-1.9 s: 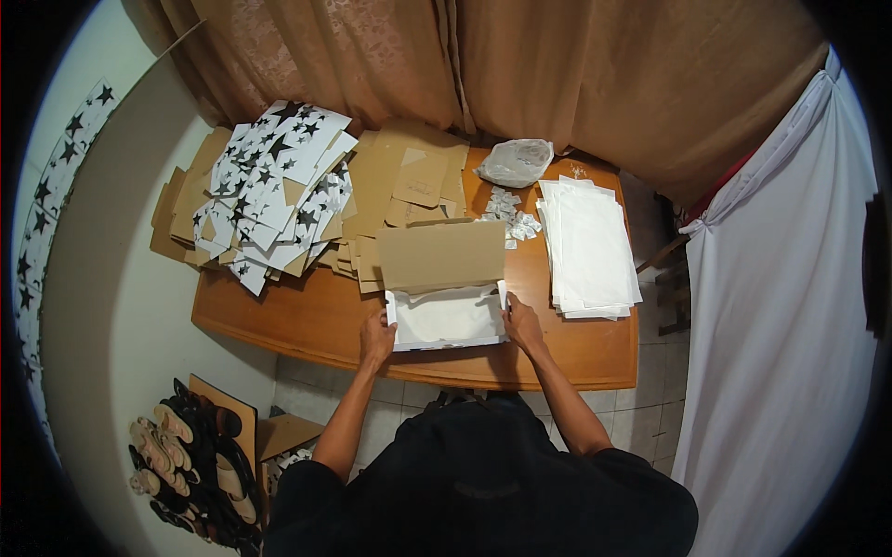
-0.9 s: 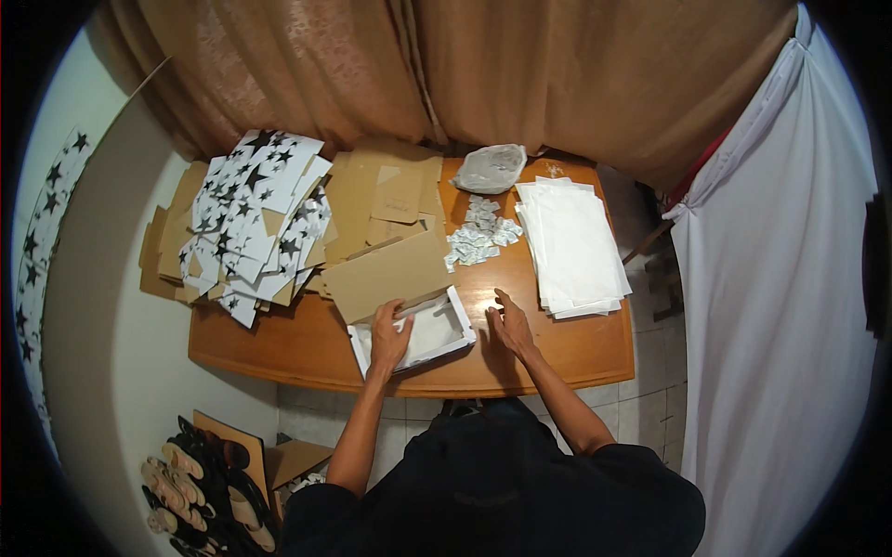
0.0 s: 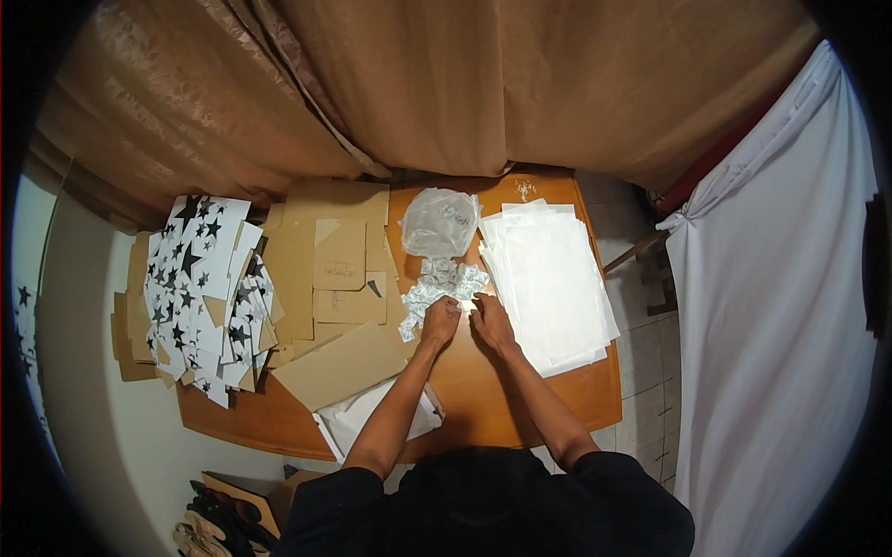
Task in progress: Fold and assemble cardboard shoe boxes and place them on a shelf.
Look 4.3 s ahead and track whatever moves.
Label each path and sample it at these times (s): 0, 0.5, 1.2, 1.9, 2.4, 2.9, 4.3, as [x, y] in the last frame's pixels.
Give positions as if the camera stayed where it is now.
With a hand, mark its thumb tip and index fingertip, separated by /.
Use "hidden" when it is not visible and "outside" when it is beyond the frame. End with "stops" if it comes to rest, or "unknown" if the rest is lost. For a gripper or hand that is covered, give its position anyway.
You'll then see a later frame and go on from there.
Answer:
small white silica gel packet: [467, 302] [466, 300] [464, 329] [388, 401] hidden hidden hidden
left hand: [459, 311]/[455, 304] [464, 308]/[463, 299] [462, 331]/[459, 324] [384, 407]/[381, 404] [333, 380]/[324, 370] [321, 365]/[310, 346] [381, 440]/[382, 434]
right hand: [475, 310]/[477, 294] [471, 305]/[472, 292] [460, 332]/[467, 325] [396, 403]/[394, 396] [361, 378]/[355, 367] [347, 358]/[335, 340] [409, 435]/[398, 425]

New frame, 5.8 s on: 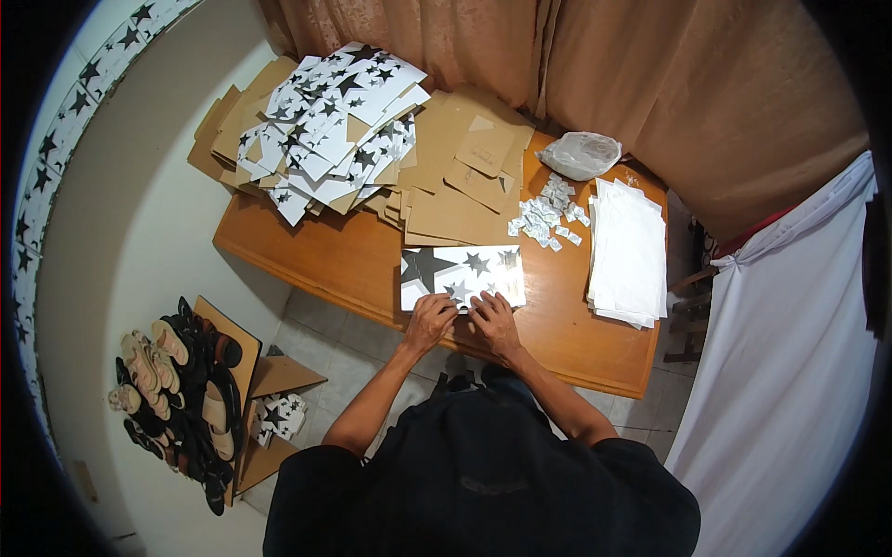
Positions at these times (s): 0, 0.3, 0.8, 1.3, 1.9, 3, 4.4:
star-patterned shoe box with tissue lining: [461, 280] [462, 279] [461, 280] [461, 280] [461, 279] [462, 277] [327, 397]
left hand: [453, 319]/[456, 311] [452, 321]/[456, 313] [453, 321]/[455, 314] [452, 321]/[456, 314] [451, 319]/[453, 313] [489, 332]/[484, 319] [376, 440]/[324, 450]
right hand: [475, 323]/[471, 310] [473, 325]/[470, 311] [475, 324]/[471, 312] [474, 324]/[469, 312] [473, 323]/[471, 310] [517, 253]/[523, 236] [400, 377]/[361, 329]

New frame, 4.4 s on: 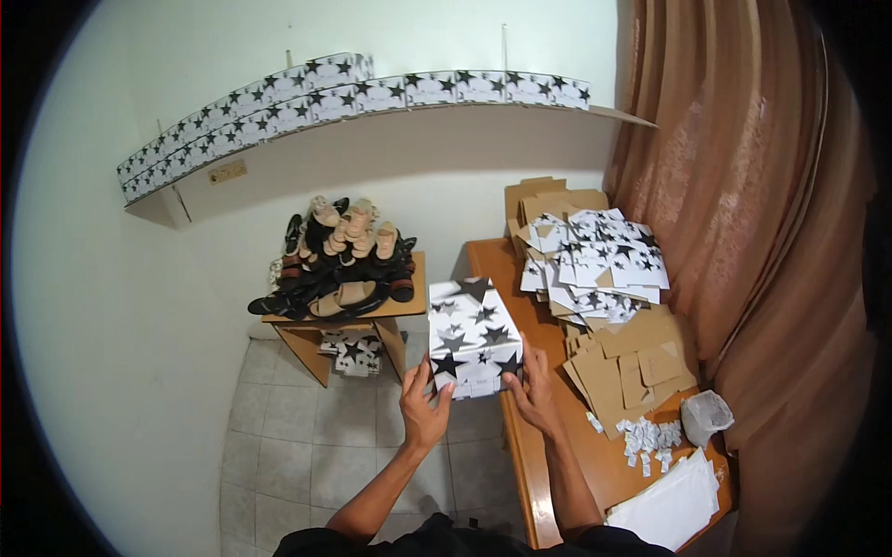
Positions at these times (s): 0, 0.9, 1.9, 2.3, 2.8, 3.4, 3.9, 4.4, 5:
star-patterned shoe box with tissue lining: [472, 338] [381, 99] [390, 61] [389, 61] [387, 63] [390, 59] [390, 59] [390, 59] hidden
left hand: [449, 387]/[428, 354] [329, 136]/[307, 107] [356, 70]/[346, 55] [357, 73]/[347, 59] [361, 86]/[361, 78] [377, 150]/[378, 139] [451, 257]/[457, 254] [515, 298]/[520, 296] [554, 287]/[557, 285]
right hand: [507, 376]/[524, 336] [400, 123]/[425, 79] [399, 63]/[414, 42] [394, 66]/[408, 48] [396, 77]/[401, 61] [415, 125]/[417, 108] [480, 259]/[490, 253] [552, 320]/[564, 316] [583, 310]/[592, 308]

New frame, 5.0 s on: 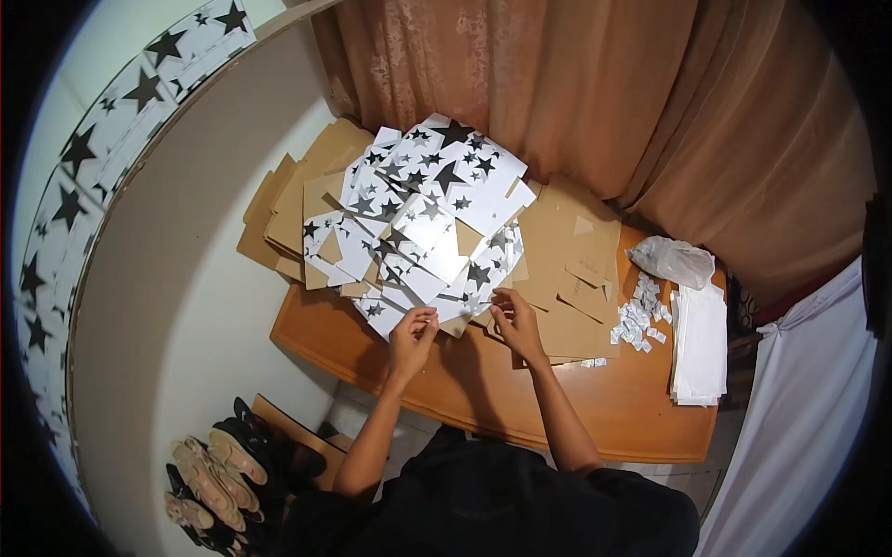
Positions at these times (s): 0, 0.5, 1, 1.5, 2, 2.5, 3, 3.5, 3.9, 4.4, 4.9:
star-patterned folding shoe box blank: [449, 192] [447, 191] [456, 184] [448, 197] [465, 205] [540, 236] [675, 366] [690, 404] [670, 390] [652, 389] [647, 390]
left hand: [435, 321]/[433, 311] [417, 257]/[413, 242] [435, 241]/[421, 222] [472, 238]/[435, 188] [445, 218]/[441, 196] [482, 238]/[476, 232] [654, 376]/[670, 351] [644, 420]/[663, 387] [631, 418]/[652, 387] [618, 420]/[632, 391] [626, 428]/[631, 394]
right hand: [493, 308]/[496, 293] [459, 260]/[466, 249] [464, 248]/[472, 231] [464, 263]/[462, 253] [463, 278]/[463, 271] [607, 312]/[601, 289] [686, 425]/[691, 409] [720, 438]/[719, 428] [686, 420]/[698, 403] [662, 416]/[681, 396] [629, 430]/[656, 394]

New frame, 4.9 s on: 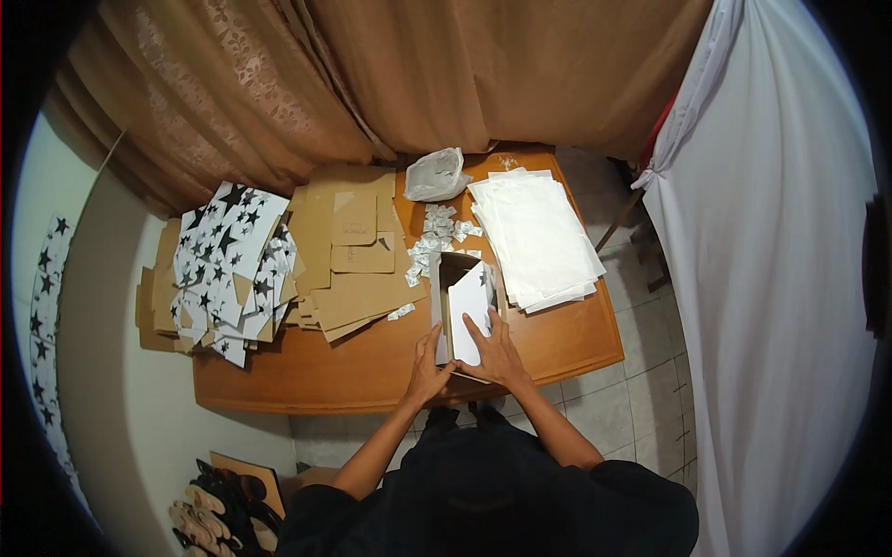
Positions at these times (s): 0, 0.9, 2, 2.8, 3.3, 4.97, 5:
star-patterned folding shoe box blank: [467, 313] [466, 308] [471, 309] [473, 308] [470, 308] [445, 330] [445, 331]
left hand: [454, 362]/[438, 326] [453, 369]/[450, 332] [465, 354]/[476, 327] [469, 353]/[478, 330] [467, 354]/[478, 332] [445, 372]/[460, 309] [443, 372]/[460, 311]
right hand: [458, 363]/[469, 315] [466, 305]/[478, 239] [478, 375]/[490, 358] [486, 337]/[499, 333] [482, 335]/[504, 307] [506, 326]/[514, 301] [505, 330]/[510, 305]

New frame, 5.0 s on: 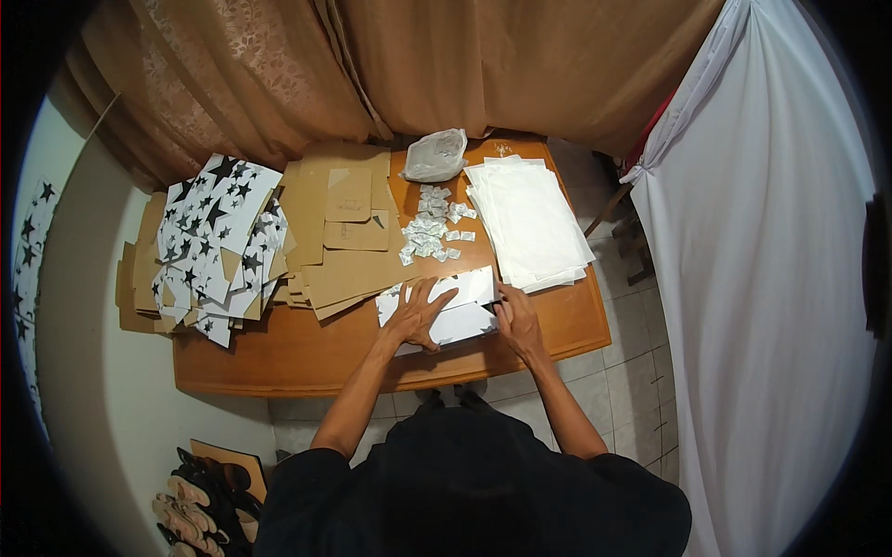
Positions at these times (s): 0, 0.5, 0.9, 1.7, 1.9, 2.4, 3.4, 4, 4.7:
star-patterned folding shoe box blank: [439, 311] [442, 326] [443, 325] [442, 324] [442, 323] [441, 323] [442, 265] [449, 250] [449, 281]
left hand: [435, 353]/[453, 291] [461, 322]/[457, 302] [461, 318]/[457, 301] [459, 315]/[455, 299] [459, 315]/[455, 298] [459, 320]/[454, 302] [460, 271]/[383, 258] [413, 245]/[356, 224] [404, 276]/[380, 245]
right hand: [500, 309]/[505, 284] [487, 339]/[474, 313] [479, 336]/[472, 320] [475, 337]/[470, 319] [473, 337]/[471, 318] [475, 341]/[494, 303] [481, 308]/[491, 310] [493, 286]/[501, 272] [514, 274]/[531, 268]

